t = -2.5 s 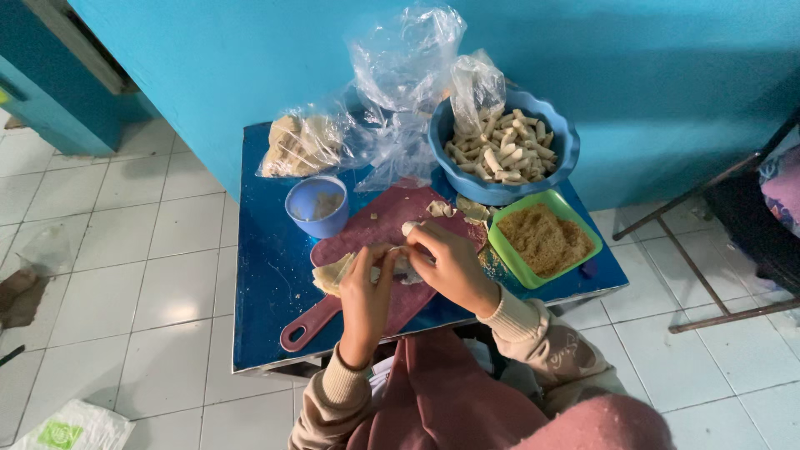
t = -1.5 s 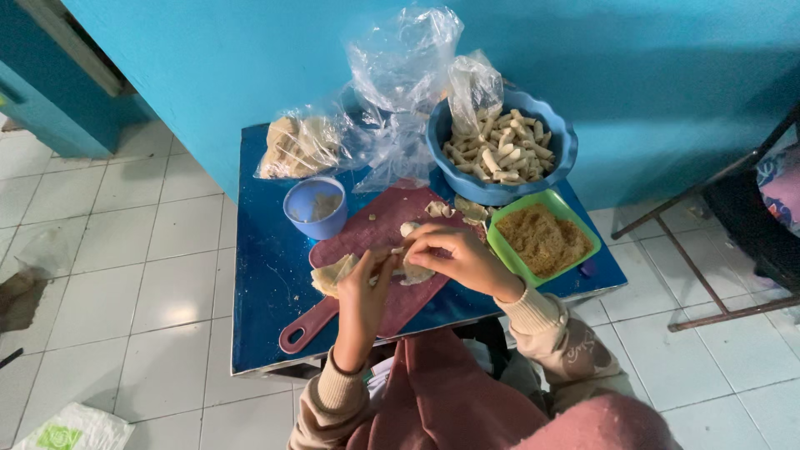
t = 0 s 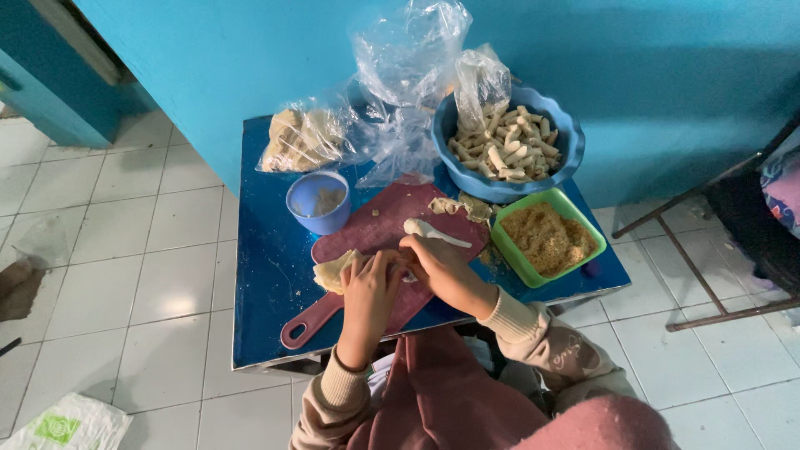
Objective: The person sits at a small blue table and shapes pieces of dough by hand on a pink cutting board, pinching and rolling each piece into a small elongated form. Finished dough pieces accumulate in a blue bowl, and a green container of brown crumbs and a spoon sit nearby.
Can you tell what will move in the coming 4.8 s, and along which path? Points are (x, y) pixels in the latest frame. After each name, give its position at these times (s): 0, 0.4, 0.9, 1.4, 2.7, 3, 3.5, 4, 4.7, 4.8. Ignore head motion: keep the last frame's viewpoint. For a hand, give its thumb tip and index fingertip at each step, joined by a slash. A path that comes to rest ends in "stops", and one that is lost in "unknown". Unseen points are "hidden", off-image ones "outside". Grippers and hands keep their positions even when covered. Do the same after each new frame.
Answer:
left hand: (400, 268)/(397, 258) (397, 269)/(394, 263) (397, 262)/(395, 256) (403, 263)/(398, 256) (396, 278)/(397, 264) (397, 273)/(398, 261) (391, 281)/(394, 269) (396, 272)/(391, 267) stops
right hand: (411, 264)/(404, 247) (410, 269)/(405, 250) (409, 272)/(405, 256) (415, 255)/(413, 252) (420, 263)/(417, 250) (420, 273)/(418, 258) (418, 278)/(416, 267) (482, 227)/(485, 223) (513, 236)/(512, 233) (516, 235)/(519, 234)

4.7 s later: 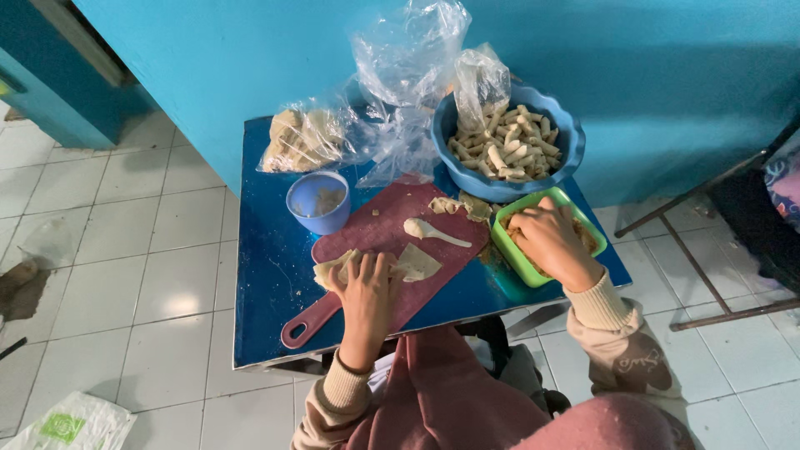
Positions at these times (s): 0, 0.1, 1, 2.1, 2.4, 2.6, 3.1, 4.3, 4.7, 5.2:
left hand: (399, 274)/(389, 259) (396, 271)/(386, 258) (395, 269)/(384, 263) (401, 262)/(390, 261) (403, 261)/(392, 261) (404, 262)/(394, 261) (412, 265)/(405, 262) (414, 271)/(404, 259) (408, 281)/(402, 263) (408, 275)/(405, 269)
right hand: (516, 236)/(514, 232) (518, 234)/(521, 233) (411, 269)/(411, 263) (407, 277)/(405, 267) (413, 272)/(407, 265) (424, 266)/(418, 256) (433, 264)/(435, 255) (422, 263)/(426, 257) (430, 276)/(421, 268) (421, 281)/(418, 264)

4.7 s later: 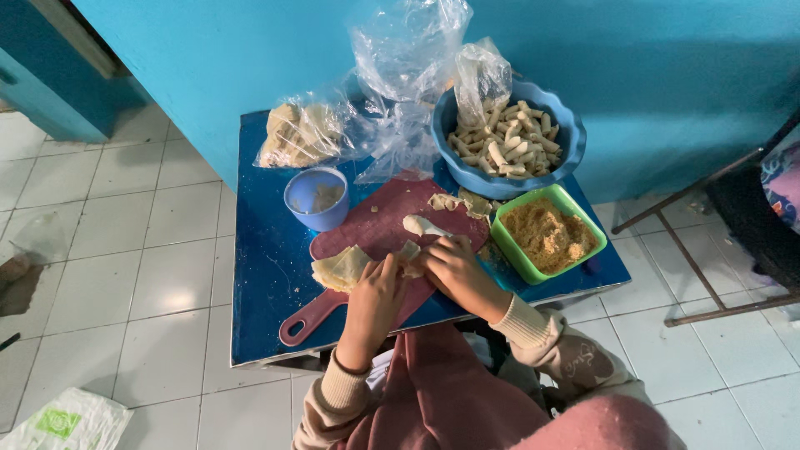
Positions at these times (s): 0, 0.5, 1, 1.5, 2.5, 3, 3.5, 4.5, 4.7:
left hand: (406, 277)/(399, 259) (405, 271)/(402, 265) (405, 265)/(400, 258) (402, 260)/(402, 254) (401, 262)/(402, 251) (404, 267)/(402, 242) (405, 262)/(401, 250) (348, 259)/(348, 239) (351, 259)/(351, 244)
right hand: (427, 272)/(419, 264) (418, 277)/(416, 260) (418, 261)/(422, 255) (421, 261)/(412, 245) (426, 260)/(418, 246) (421, 268)/(410, 253) (425, 259)/(416, 244) (412, 254)/(408, 242) (415, 262)/(411, 249)

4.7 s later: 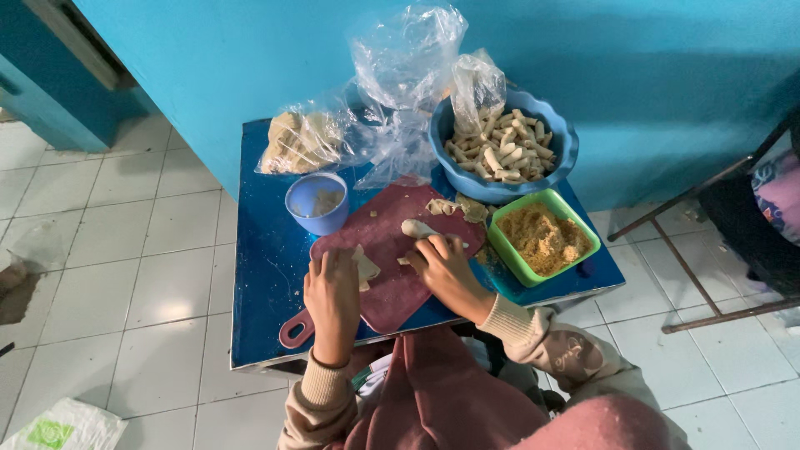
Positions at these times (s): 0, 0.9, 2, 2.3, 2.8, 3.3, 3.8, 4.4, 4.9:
thin dough wrapper: (364, 265) (421, 260) (417, 263) (415, 266) (413, 266) (410, 269) (411, 269) (411, 267) (404, 265)
left hand: (350, 266)/(350, 251) (415, 257)/(405, 243) (400, 266)/(400, 262) (400, 267)/(400, 261) (395, 268)/(393, 262) (387, 280)/(391, 270) (389, 284)/(393, 269) (399, 281)/(385, 246) (402, 278)/(386, 246)
right hand: (413, 269)/(409, 256) (440, 235)/(434, 219) (442, 251)/(430, 237) (429, 260)/(421, 248) (445, 253)/(442, 245) (514, 236)/(518, 231) (523, 231)/(528, 240) (438, 244)/(437, 244) (410, 279)/(402, 271)

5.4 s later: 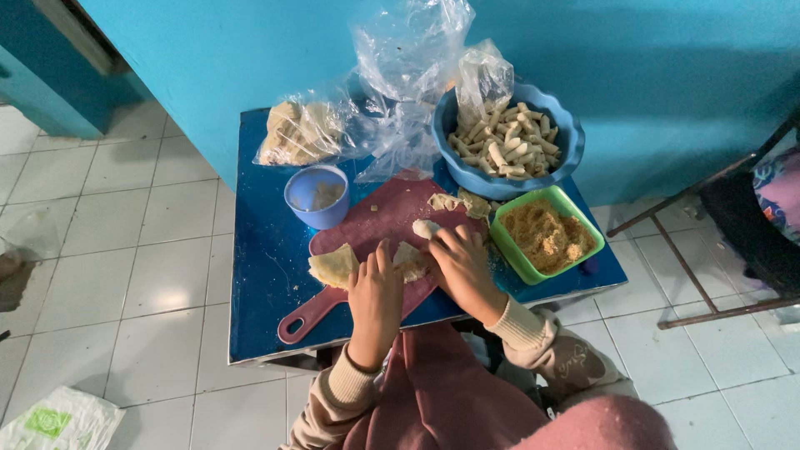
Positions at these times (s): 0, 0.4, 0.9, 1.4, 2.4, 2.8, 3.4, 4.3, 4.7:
thin dough wrapper: (410, 261) (411, 260) (405, 256) (403, 255) (402, 255) (405, 256) (403, 255) (402, 260) (470, 178)
left hand: (399, 267)/(382, 238) (404, 263)/(398, 263) (406, 267)/(395, 259) (402, 276)/(396, 267) (399, 274)/(396, 265) (398, 270)/(398, 257) (396, 272)/(396, 252) (342, 260)/(340, 249) (341, 253)/(334, 254)
right hand: (435, 262)/(429, 248) (427, 261)/(429, 252) (418, 272)/(411, 264) (412, 281)/(409, 265) (417, 273)/(408, 260) (423, 272)/(413, 255) (420, 281)/(408, 259) (402, 263)/(407, 254) (464, 197)/(471, 182)

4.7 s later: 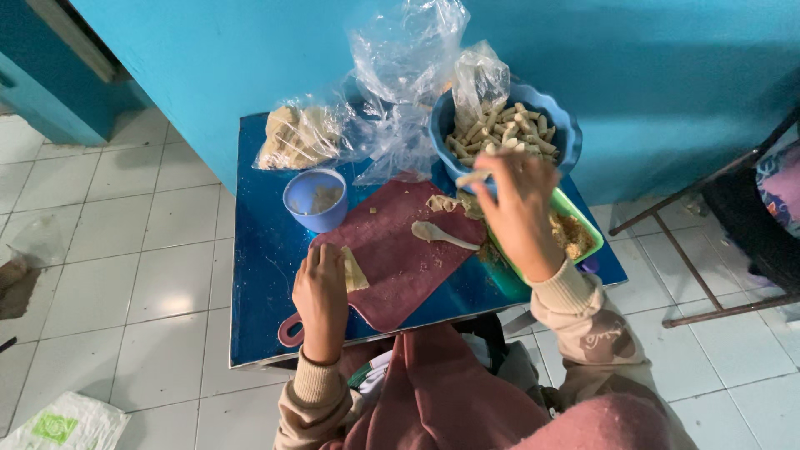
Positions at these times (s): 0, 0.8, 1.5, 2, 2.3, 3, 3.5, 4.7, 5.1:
white plastic spoon: (440, 235) (431, 234) (421, 235) (420, 236) (424, 218) (429, 228) stops
thin dough wrapper: (351, 269) (419, 262) (412, 258) stops
left hand: (343, 255)/(336, 256) (410, 251)/(405, 244) (397, 267)/(395, 259) (399, 267)/(395, 259) (397, 266)/(395, 258) (395, 273)/(392, 260) (393, 271)/(391, 258) (394, 271)/(390, 259) (404, 274)/(391, 255)
right hand: (464, 198)/(471, 182) (444, 240)/(434, 215) (430, 253)/(419, 245) (427, 253)/(419, 242) (433, 237)/(424, 226) (428, 263)/(403, 247) (452, 254)/(454, 247) (514, 222)/(521, 228) (423, 249)/(427, 249)

